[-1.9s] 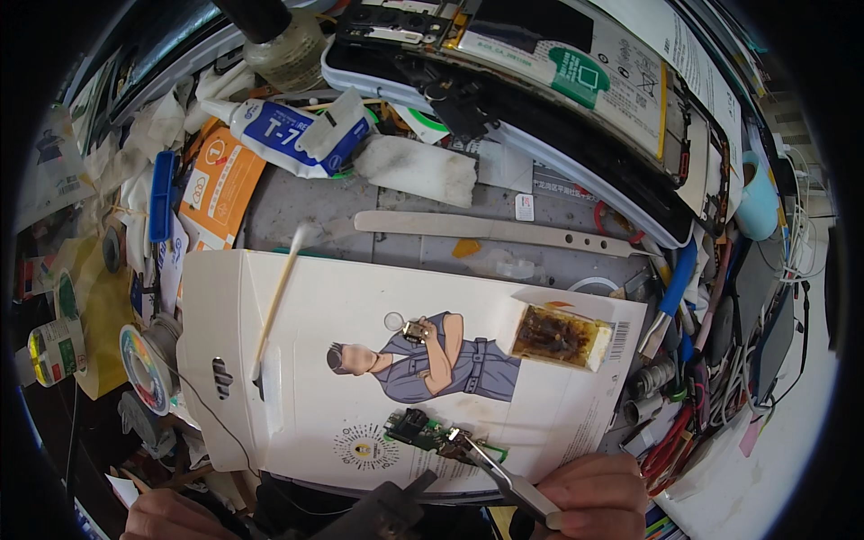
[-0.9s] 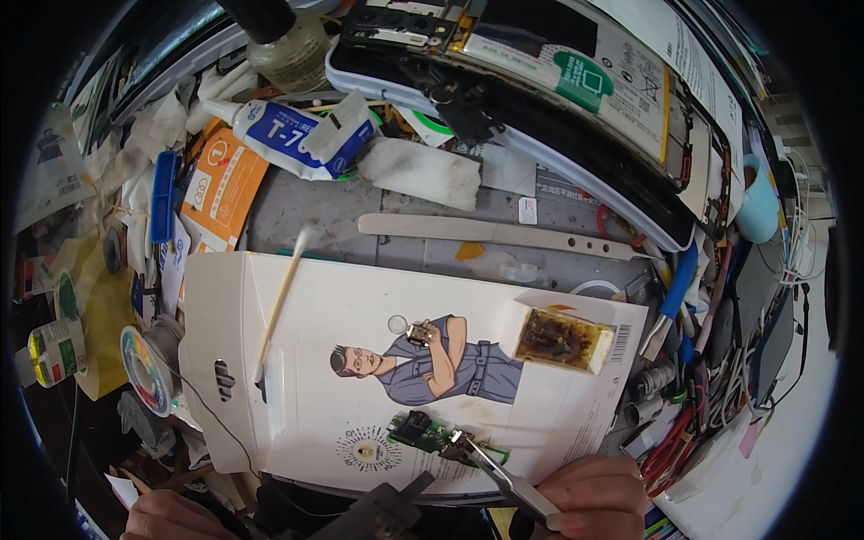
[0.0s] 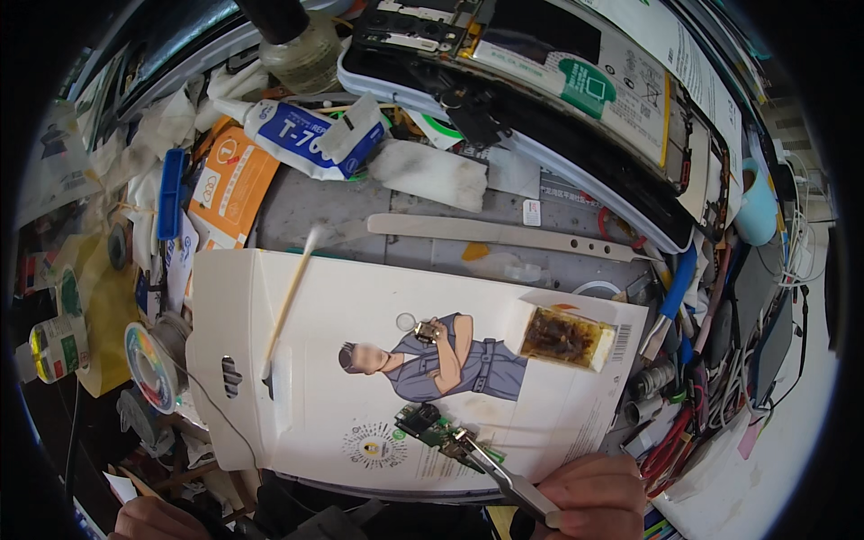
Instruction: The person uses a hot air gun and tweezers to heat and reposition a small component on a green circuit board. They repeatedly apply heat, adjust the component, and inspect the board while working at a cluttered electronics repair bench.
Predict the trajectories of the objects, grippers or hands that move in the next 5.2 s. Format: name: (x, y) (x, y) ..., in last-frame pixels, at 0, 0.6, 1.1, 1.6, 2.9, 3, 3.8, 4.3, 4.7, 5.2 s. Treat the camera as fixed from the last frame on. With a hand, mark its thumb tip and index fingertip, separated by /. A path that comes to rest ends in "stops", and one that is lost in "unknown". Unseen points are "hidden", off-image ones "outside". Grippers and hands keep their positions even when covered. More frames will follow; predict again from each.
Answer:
black hot air gun: (331, 526) (327, 527) (318, 532) (310, 533) (378, 508) (379, 508) (382, 504) (308, 521) stops
pointed metal tweezers: (517, 484) (516, 485) (519, 512) (508, 494) (510, 486) stops

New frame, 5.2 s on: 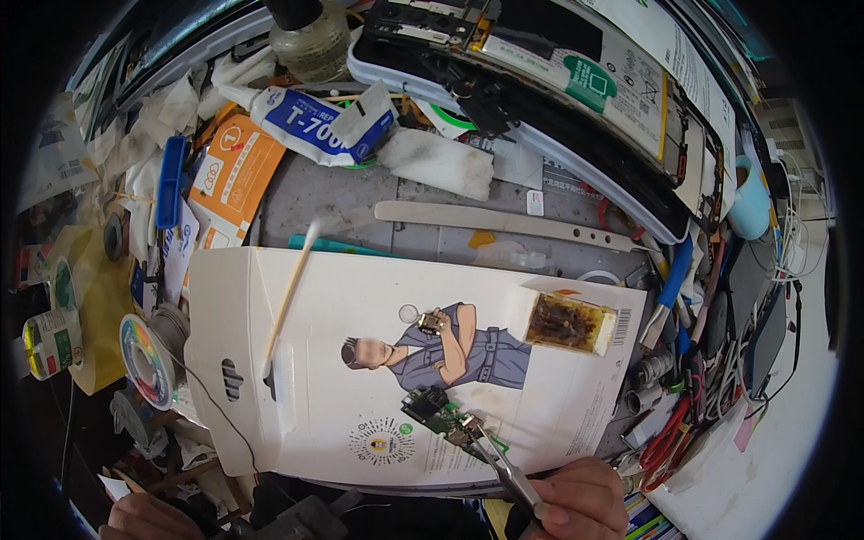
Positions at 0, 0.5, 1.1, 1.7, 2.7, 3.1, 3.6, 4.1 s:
black hot air gun: (309, 520) (308, 522) (304, 525) (304, 526) (390, 505) (390, 505) (327, 521) (328, 521)
right hand: (534, 534)/(547, 506) (531, 535)/(545, 509) (536, 536)/(546, 508) (536, 535)/(545, 509) (532, 532)/(539, 507) (529, 519)/(504, 497) (530, 534)/(541, 508) (535, 536)/(545, 506)

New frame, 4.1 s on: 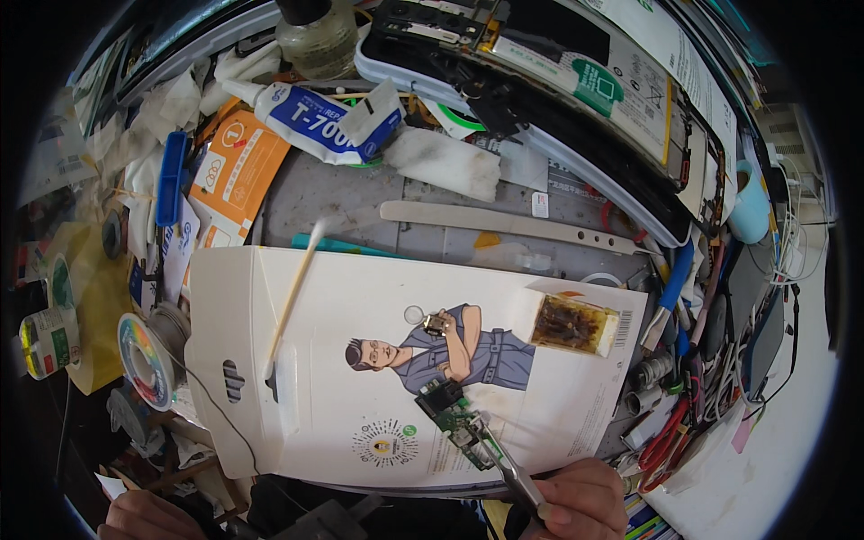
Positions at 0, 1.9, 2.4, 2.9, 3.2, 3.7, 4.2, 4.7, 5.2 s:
black hot air gun: (328, 522) hidden (267, 529) hidden hidden hidden hidden (342, 484) (350, 474)
pointed metal tweezers: (518, 478) (539, 500) (543, 481) (584, 472) (535, 470) (520, 448) (519, 446) (514, 444) (513, 440)
small green circuit board: (458, 421) (424, 417) (442, 378) stops
right hand: (537, 536)/(547, 507) outside/(582, 519) (569, 533)/(583, 513) outside/(615, 487) outside/(567, 487) (554, 509)/(564, 469) (549, 503)/(558, 467) (547, 496)/(554, 460) (548, 493)/(557, 460)

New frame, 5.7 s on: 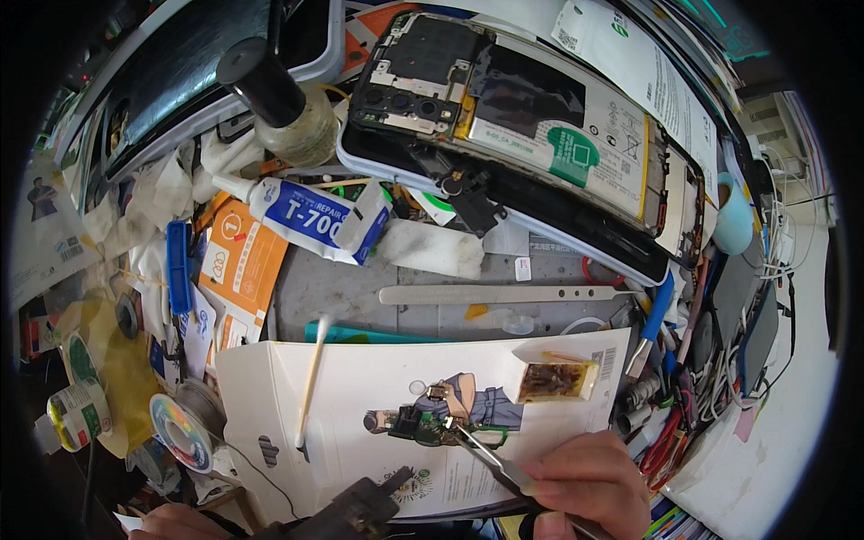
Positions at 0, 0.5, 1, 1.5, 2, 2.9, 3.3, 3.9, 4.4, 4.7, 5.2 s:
black hot air gun: (358, 510) (375, 509) (374, 514) (310, 530) (316, 525) (313, 523) (312, 522) (319, 523) (376, 504) (395, 499) (381, 507)
small green circuit board: (443, 431) (445, 427) (449, 422) (452, 419) stops

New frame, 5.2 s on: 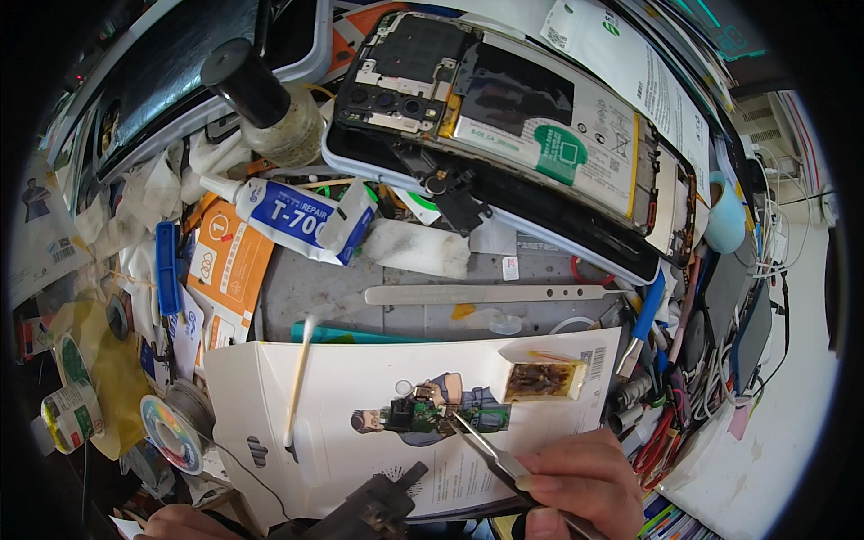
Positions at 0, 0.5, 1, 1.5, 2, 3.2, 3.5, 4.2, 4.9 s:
black hot air gun: (371, 508) (350, 515) (350, 515) (350, 515) (352, 516) (358, 520) (344, 530) outside outside
pointed metal tweezers: (510, 466) (511, 465) (513, 466) (513, 466) (513, 465) (523, 458) (519, 446) (512, 501) (559, 526)
small green circuit board: (441, 416) (444, 416) (445, 418) (445, 418) (445, 418) (440, 410) (440, 410) (440, 410) (489, 415)
right hand: (534, 507)/(538, 477) (537, 508)/(539, 478) (536, 505)/(539, 482) (536, 508)/(539, 479) (537, 508)/(543, 478) (549, 508)/(552, 471) (537, 496)/(546, 462) (533, 528)/(538, 505) (567, 527)/(567, 514)

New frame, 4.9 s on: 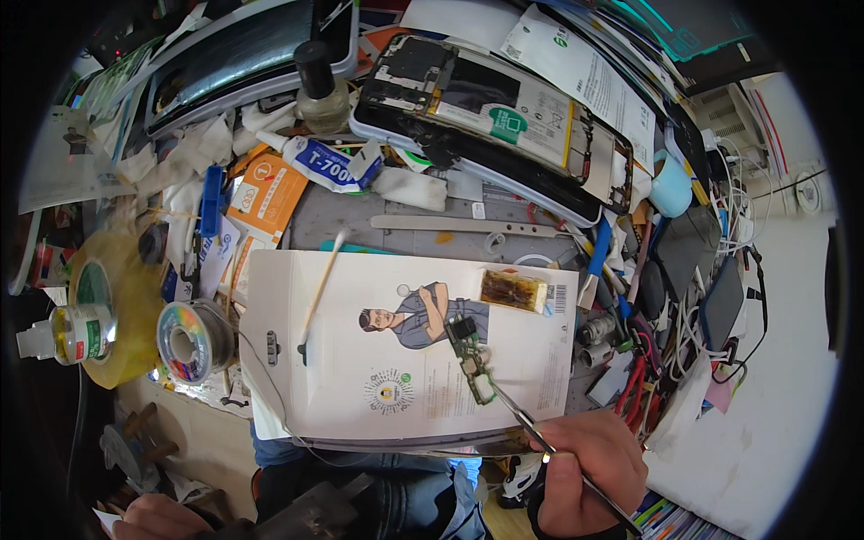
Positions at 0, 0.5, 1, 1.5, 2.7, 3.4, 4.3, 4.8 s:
black hot air gun: (316, 513) (387, 477) (392, 450) (424, 430) (421, 424) (422, 424) (413, 435) (289, 469)
pointed metal tweezers: (543, 441) (600, 417) (521, 444) (495, 447) (495, 444) (494, 446) (496, 445) (506, 438)
small green circuit board: (471, 360) (458, 390) (458, 390) (458, 390) (458, 390) (458, 390) (458, 390) (467, 378)
right hand: (551, 443)/(549, 427) (618, 473)/(594, 431) (531, 488)/(538, 459) (495, 490)/(507, 463) (494, 488)/(506, 460) (493, 489)/(503, 461) (494, 485)/(505, 461) (509, 483)/(519, 456)

